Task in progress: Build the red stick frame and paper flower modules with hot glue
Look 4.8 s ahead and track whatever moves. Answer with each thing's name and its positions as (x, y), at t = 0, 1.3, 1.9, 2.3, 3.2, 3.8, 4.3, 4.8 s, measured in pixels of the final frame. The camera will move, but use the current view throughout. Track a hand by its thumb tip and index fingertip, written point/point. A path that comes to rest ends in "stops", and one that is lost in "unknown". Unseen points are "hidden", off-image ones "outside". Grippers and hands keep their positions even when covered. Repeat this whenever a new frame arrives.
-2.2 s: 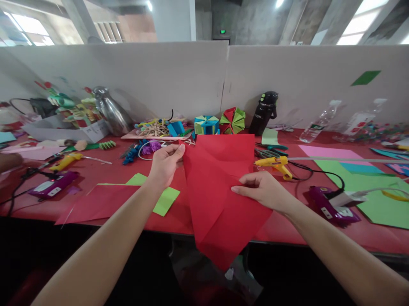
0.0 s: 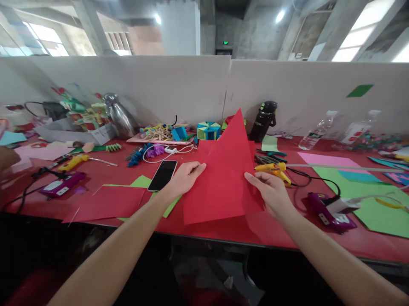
red paper sheet with diagonal creases: (222, 178) (202, 213) (214, 186) (227, 197) (232, 208) (235, 193) (232, 196) (229, 205)
left hand: (206, 165)/(196, 176) (197, 185)/(198, 191) (199, 170)/(198, 171) (206, 190)/(199, 187) (228, 216)/(226, 194) (228, 207)/(229, 193) (229, 202)/(225, 194) (226, 198)/(227, 183)
right hand: (247, 174)/(250, 182) (254, 179)/(261, 190) (243, 181)/(241, 181) (244, 187)/(239, 180) (241, 183)/(243, 177) (246, 181)/(244, 170) (248, 199)/(237, 193) (245, 207)/(237, 201)

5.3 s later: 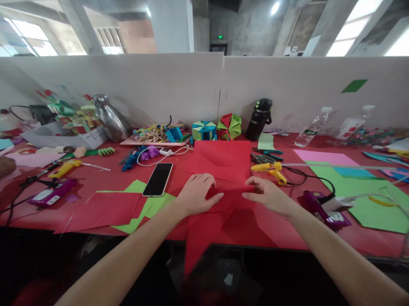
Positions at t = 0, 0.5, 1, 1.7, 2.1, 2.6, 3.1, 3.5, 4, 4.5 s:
red paper sheet with diagonal creases: (220, 208) (219, 212) (226, 226) (227, 246) (228, 245) (224, 245) (214, 243) (215, 237) (212, 232) (210, 233)
left hand: (223, 195)/(217, 189) (227, 189)/(225, 188) (226, 192)/(222, 192) (219, 215)/(225, 211) (219, 217)/(228, 213) (220, 206)/(222, 206) (220, 196)/(219, 201) (222, 197)/(219, 205) (219, 193)/(215, 199) (219, 209)/(212, 206)
right hand: (242, 194)/(246, 190) (230, 180)/(230, 182) (232, 193)/(229, 190) (234, 217)/(229, 216) (237, 216)/(229, 216) (229, 211)/(226, 211) (221, 204)/(238, 211) (224, 199)/(233, 206) (227, 196)/(223, 193) (230, 194)/(228, 190)

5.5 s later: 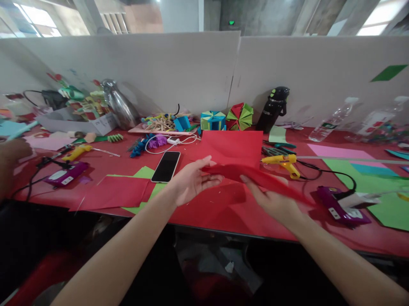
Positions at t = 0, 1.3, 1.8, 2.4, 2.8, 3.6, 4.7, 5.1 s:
red paper sheet with diagonal creases: (246, 175) (259, 179) (224, 161) (218, 193) (212, 198) (218, 200) (208, 199) (208, 194)
left hand: (213, 162)/(217, 164) (227, 179)/(229, 174) (206, 168)/(215, 162) (219, 229)/(224, 180) (209, 189)/(215, 182) (223, 197)/(214, 174) (182, 188)/(170, 169) (193, 210)/(199, 190)
right hand: (247, 181)/(239, 173) (248, 185)/(247, 177) (262, 171)/(272, 141) (248, 202)/(233, 190) (240, 199)/(230, 188) (249, 210)/(241, 191) (220, 209)/(209, 194) (221, 212)/(206, 206)

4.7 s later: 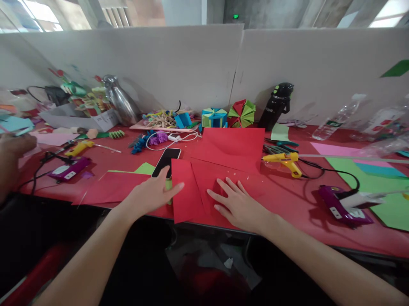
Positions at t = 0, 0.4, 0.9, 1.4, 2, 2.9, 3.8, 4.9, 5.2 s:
red paper sheet with diagonal creases: (208, 196) (208, 190) (214, 188) (213, 191) (223, 191) (227, 193) (233, 196) (237, 196) (233, 206)
left hand: (182, 184)/(171, 166) (192, 206)/(199, 187) (198, 216)/(205, 208) (205, 213)/(211, 206) (219, 194)/(223, 187) (221, 188)/(227, 185) (226, 184)/(229, 181) (220, 176)/(220, 182) (231, 185)/(221, 190)
right hand: (219, 205)/(209, 190) (221, 209)/(206, 202) (215, 228)/(208, 210) (217, 222)/(210, 218) (232, 193)/(227, 188) (236, 188)/(229, 186) (240, 186)/(234, 186) (253, 161)/(253, 163) (240, 171)/(239, 172)

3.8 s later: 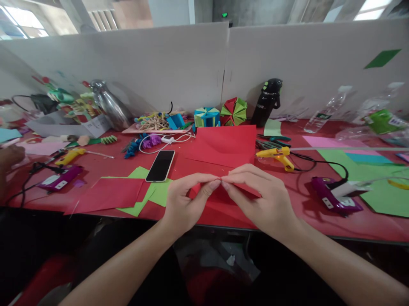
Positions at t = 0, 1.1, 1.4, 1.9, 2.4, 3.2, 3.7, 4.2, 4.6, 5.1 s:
red paper sheet with diagonal creases: (222, 196) (228, 194) (225, 205) (220, 198) (200, 160) (222, 152) (218, 153) (216, 148) (219, 151) (221, 158)
left hand: (216, 184)/(219, 181) (211, 176)/(212, 182) (222, 184)/(214, 189) (215, 182)/(204, 189) (195, 186)/(198, 166) (211, 166)/(215, 160) (220, 175)/(212, 161) (220, 177)/(211, 156) (221, 181)/(211, 159) (214, 174)/(213, 169)
right hand: (229, 185)/(223, 185) (242, 159)/(242, 161) (230, 169)/(230, 170) (241, 188)/(247, 192) (251, 180)/(255, 177) (233, 170)/(231, 183) (236, 168)/(231, 180) (235, 164)/(230, 178) (233, 173)/(230, 182) (233, 181)/(233, 193)

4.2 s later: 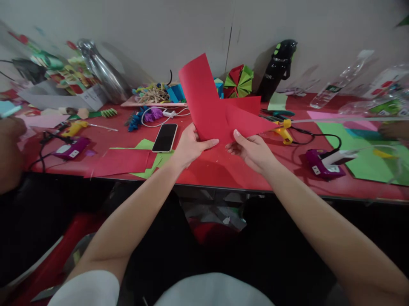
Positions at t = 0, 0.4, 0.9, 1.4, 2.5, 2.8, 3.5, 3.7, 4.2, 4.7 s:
red paper sheet with diagonal creases: (219, 115) (221, 119) (222, 125) (221, 132) (216, 148) (215, 146) (221, 130) (218, 128) (216, 133) (216, 140)
left hand: (221, 142)/(213, 124) (222, 146)/(213, 127) (216, 139)/(214, 137) (199, 132)/(200, 137) (174, 126)/(169, 125) (170, 126)/(166, 124) (211, 154)/(206, 154) (207, 149)/(204, 151) (199, 137)/(198, 138) (191, 129)/(189, 128)
right hand: (235, 131)/(230, 145) (233, 139)/(229, 149) (233, 146)/(232, 158) (228, 152)/(230, 164) (224, 169)/(230, 181) (223, 170)/(228, 181) (229, 151)/(229, 162) (227, 151)/(228, 163) (224, 155)/(226, 167) (221, 161)/(225, 173)

